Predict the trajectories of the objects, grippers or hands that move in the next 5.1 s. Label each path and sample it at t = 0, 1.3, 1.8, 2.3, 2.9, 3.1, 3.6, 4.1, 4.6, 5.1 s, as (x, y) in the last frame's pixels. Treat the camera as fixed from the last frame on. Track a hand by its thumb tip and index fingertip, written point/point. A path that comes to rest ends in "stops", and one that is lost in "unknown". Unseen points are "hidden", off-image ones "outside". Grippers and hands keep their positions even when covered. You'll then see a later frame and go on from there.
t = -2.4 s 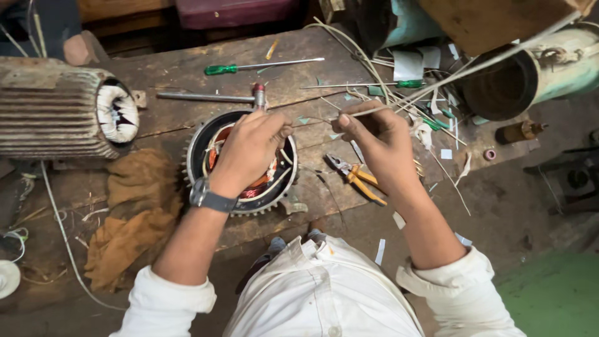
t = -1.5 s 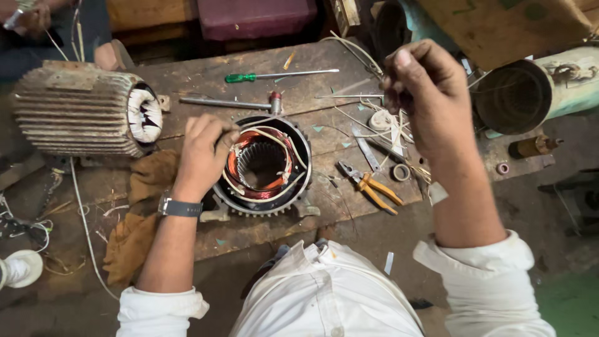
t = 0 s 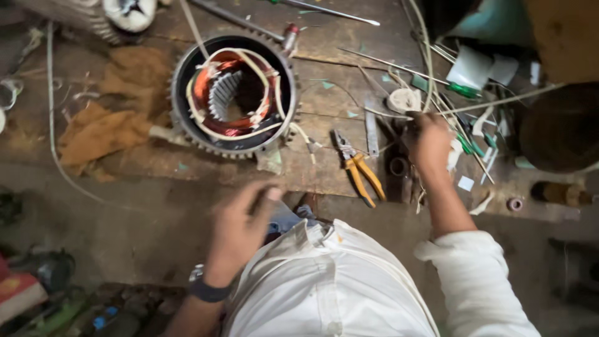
brass-handled scissors: (398, 140) (398, 140) (398, 140) (404, 166) (402, 175) (407, 172) (421, 165) stops
short white insulating sleeve: hidden hidden (402, 170) (407, 138) (415, 124) (432, 130) (478, 144) (530, 161) outside outside
left hand: (275, 193)/(275, 182) (317, 205)/(329, 189) (388, 180)/(387, 173) (398, 145)/(393, 140) (399, 146)/(397, 140) (410, 143)/(410, 131) (427, 226)/(445, 234) (305, 148)/(315, 142) (446, 217)/(450, 202) (462, 234)/(484, 227)
right hand: (412, 124)/(410, 107) (339, 202)/(336, 195) (412, 188)/(424, 170) (398, 190)/(412, 187) (392, 206)/(396, 213) (403, 196)/(417, 197) (428, 196)/(414, 189) (496, 187)/(472, 186) (508, 232)/(506, 214) (521, 255)/(537, 249)

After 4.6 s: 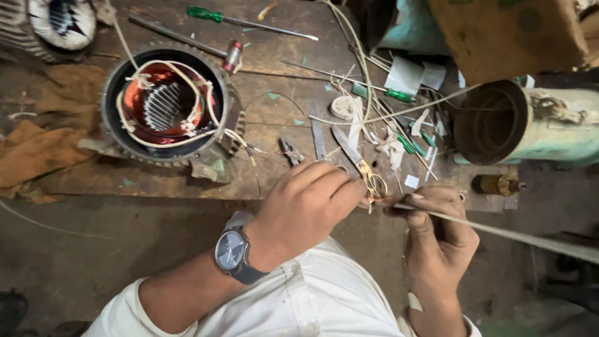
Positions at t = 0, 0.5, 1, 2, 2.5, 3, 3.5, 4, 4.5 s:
short white insulating sleeve: (501, 232) (496, 256) (477, 247) (453, 225) (440, 211) (484, 226) (454, 221) (400, 170) (331, 143)
left hand: (354, 203)/(356, 189) (368, 217)/(385, 208) (360, 219)/(379, 213) (363, 217)/(383, 206) (368, 219)/(389, 198) (352, 212)/(377, 203) (326, 198)/(339, 171) (276, 175)/(283, 163) (234, 140)/(246, 127)
right hand: (415, 214)/(414, 198) (423, 233)/(436, 226) (412, 231)/(424, 228) (410, 221)/(418, 214) (413, 219)/(413, 208) (405, 215)/(417, 208) (382, 198)/(390, 189) (347, 169)/(346, 160) (293, 151)/(294, 145)

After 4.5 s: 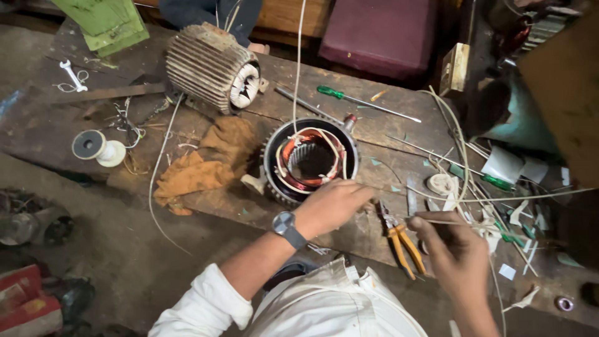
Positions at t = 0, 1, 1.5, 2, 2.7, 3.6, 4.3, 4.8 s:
short white insulating sleeve: (454, 224) (328, 235) (336, 191) (337, 221) stops
left hand: (362, 203)/(374, 194) (317, 230)/(333, 212) (322, 202)/(330, 188) (294, 235)/(293, 226) (256, 234)/(254, 226) (233, 244)/(229, 239) (260, 246)/(258, 237) (259, 257)/(254, 253)
right hand: (416, 223)/(415, 217) (371, 329)/(363, 319) (431, 262)/(434, 250) (449, 204)/(446, 195) (442, 234)/(444, 226) (511, 230)/(522, 225) (516, 255)/(523, 242) outside

